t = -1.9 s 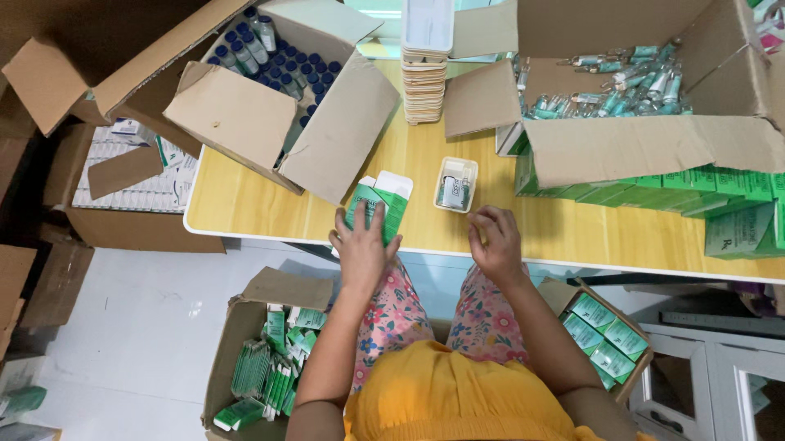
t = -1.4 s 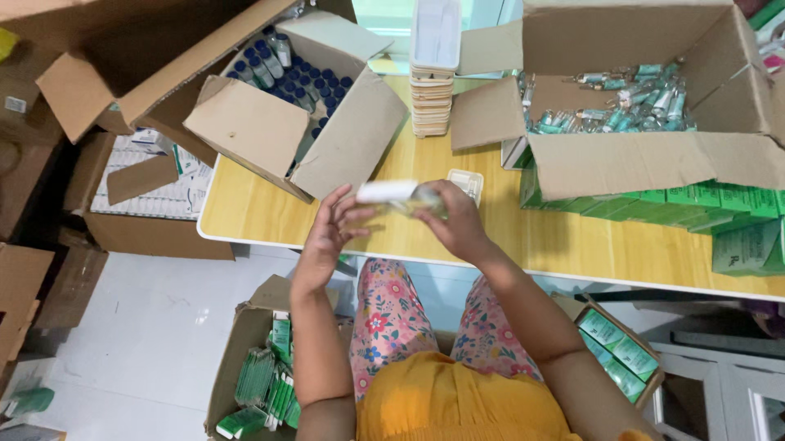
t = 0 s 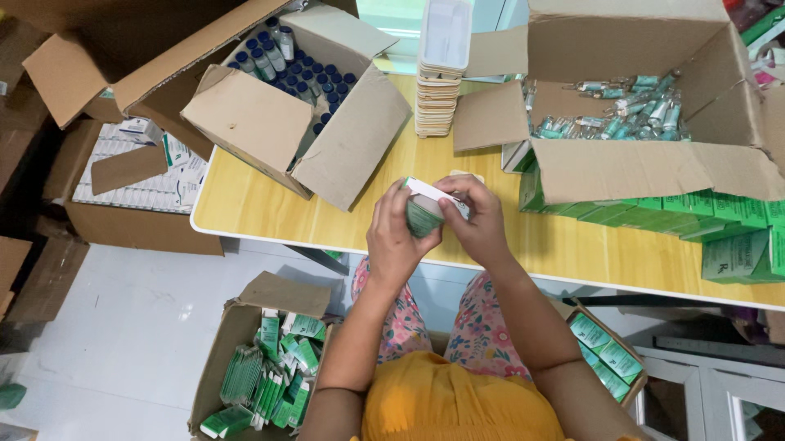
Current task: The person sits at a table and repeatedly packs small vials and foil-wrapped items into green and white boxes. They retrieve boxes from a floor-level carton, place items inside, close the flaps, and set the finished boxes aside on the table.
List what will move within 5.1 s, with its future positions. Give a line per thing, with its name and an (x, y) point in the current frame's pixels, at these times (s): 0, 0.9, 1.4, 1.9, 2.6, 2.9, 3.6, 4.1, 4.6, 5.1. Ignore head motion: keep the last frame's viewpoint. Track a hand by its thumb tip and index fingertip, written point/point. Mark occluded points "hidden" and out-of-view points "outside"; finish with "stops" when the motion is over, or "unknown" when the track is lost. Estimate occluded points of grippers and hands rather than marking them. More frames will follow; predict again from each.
green and white medicine box: (423, 209) (421, 202) (404, 197) (409, 223) (395, 218) (402, 218) (404, 221) (405, 226) (409, 226) (411, 224)
small white tray with vial and ampoule: (466, 183) (466, 183) (466, 183) (466, 183) (466, 183) (459, 197) (465, 193) (442, 200) stops
left hand: (437, 222)/(407, 186) (437, 219)/(392, 183) (402, 223)/(379, 190) (421, 242)/(404, 203) (401, 246)/(417, 226) (404, 250)/(423, 230) (408, 251)/(429, 234) (416, 250)/(435, 238) (420, 252)/(440, 239) (419, 252)/(441, 237)
right hand: (441, 200)/(442, 188) (434, 216)/(436, 196) (425, 242)/(423, 229) (422, 230)/(431, 209) (479, 196)/(485, 186) (463, 198)/(481, 170) (462, 189)/(483, 173) (434, 201)/(462, 185) (427, 209)/(449, 185) (430, 209)/(440, 195)

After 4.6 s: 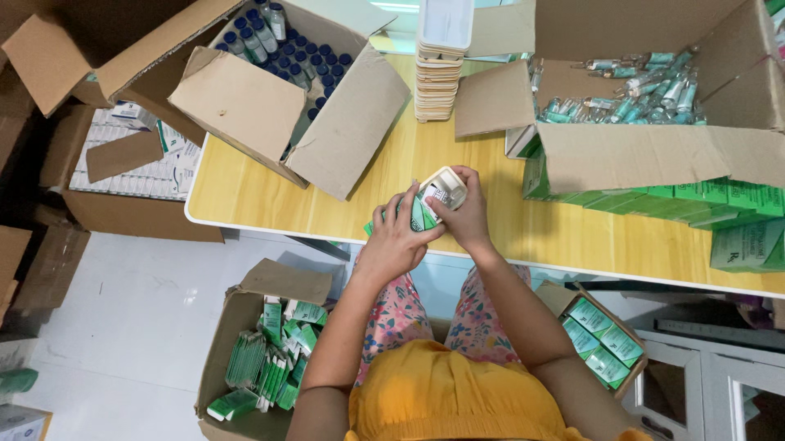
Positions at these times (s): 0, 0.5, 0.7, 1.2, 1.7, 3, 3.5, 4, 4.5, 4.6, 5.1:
green and white medicine box: (411, 216) (413, 213) (414, 214) (415, 206) (416, 206) (418, 198) (685, 232) (722, 221) (731, 230) stops
cardboard carton of blue-capped vials: (292, 93) (292, 93) (292, 93) (292, 93) (292, 93) (292, 93) (292, 93) (292, 93) (292, 93) (292, 93) (267, 87)
left hand: (422, 242)/(443, 229) (421, 242)/(444, 226) (423, 242)/(444, 229) (421, 236)/(443, 220) (435, 219)/(398, 187) (438, 211)/(396, 187) (520, 241)/(507, 196) (566, 251)/(564, 219) (517, 223)/(511, 193) (467, 197)/(458, 172) (312, 153)/(276, 138)
right hand: (430, 198)/(453, 172) (433, 197)/(443, 182) (428, 200)/(444, 185) (445, 196)/(437, 181) (441, 194)/(437, 182) (429, 215)/(428, 197) (680, 252)/(711, 241) (720, 236)/(759, 229) (636, 229)/(683, 224) (564, 219)/(600, 211) (366, 207)/(361, 194)

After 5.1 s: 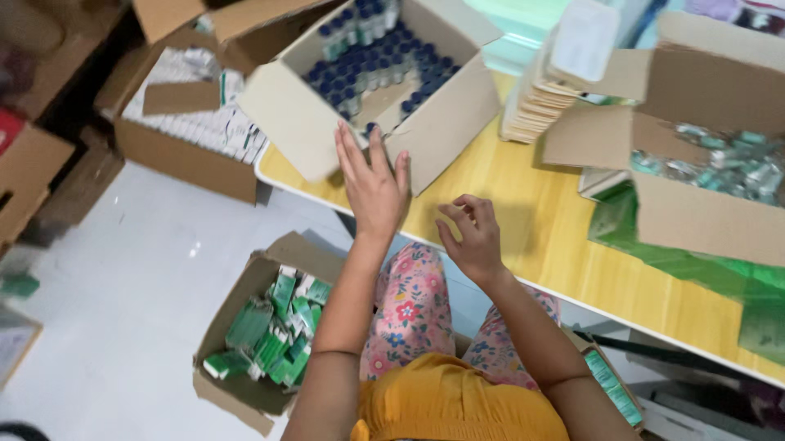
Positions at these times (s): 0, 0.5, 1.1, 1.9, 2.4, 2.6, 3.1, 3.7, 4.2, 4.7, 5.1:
cardboard carton of blue-capped vials: (372, 88) (410, 113) stops
stack of flat green and white boxes: hidden (228, 350) (278, 344) (309, 350) (264, 351) (247, 344) (364, 223) (525, 213) (502, 204) (501, 200) (507, 205)
left hand: (406, 159)/(378, 136) (285, 254)/(270, 243) (302, 343)/(295, 342) (309, 343)/(305, 340) (261, 366)/(252, 363) (240, 358)/(233, 350) (346, 233)/(302, 203) (497, 249)/(486, 217) (478, 233)/(471, 208) (472, 217)/(464, 200) (481, 223)/(474, 204)
right hand: (440, 223)/(442, 209) (313, 271)/(307, 259) (325, 306)/(319, 299) (345, 327)/(342, 321) (324, 327)/(320, 316) (300, 334)/(294, 309) (397, 233)/(406, 200) (514, 226)/(544, 213) (489, 215)/(517, 209) (490, 200)/(527, 187) (503, 206)/(536, 194)

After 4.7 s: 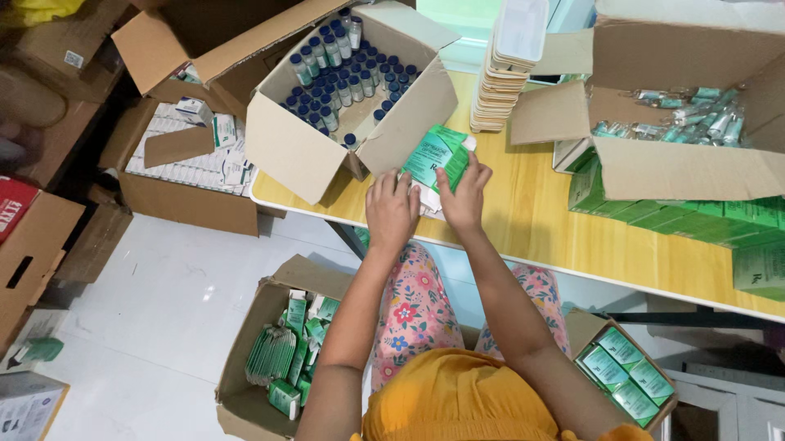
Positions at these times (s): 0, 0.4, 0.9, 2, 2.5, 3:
stack of flat green and white boxes: (437, 165) (443, 169) (454, 161) stops
small bunch of nested white trays: (520, 32) (520, 32) (520, 32) (498, 142) (500, 184) (474, 195)
single empty white tray: hidden hidden hidden (503, 141) (504, 183) (600, 168)
left hand: (417, 189)/(407, 174) (423, 192)/(415, 174) (470, 189)/(465, 166) (477, 149)/(485, 132) (486, 178)/(486, 164) (470, 191)/(461, 171)
right hand: (439, 171)/(474, 152) (453, 175)/(483, 158) (498, 159)/(514, 131) (514, 181)/(523, 170) (513, 209)/(516, 209) (625, 204)/(624, 207)

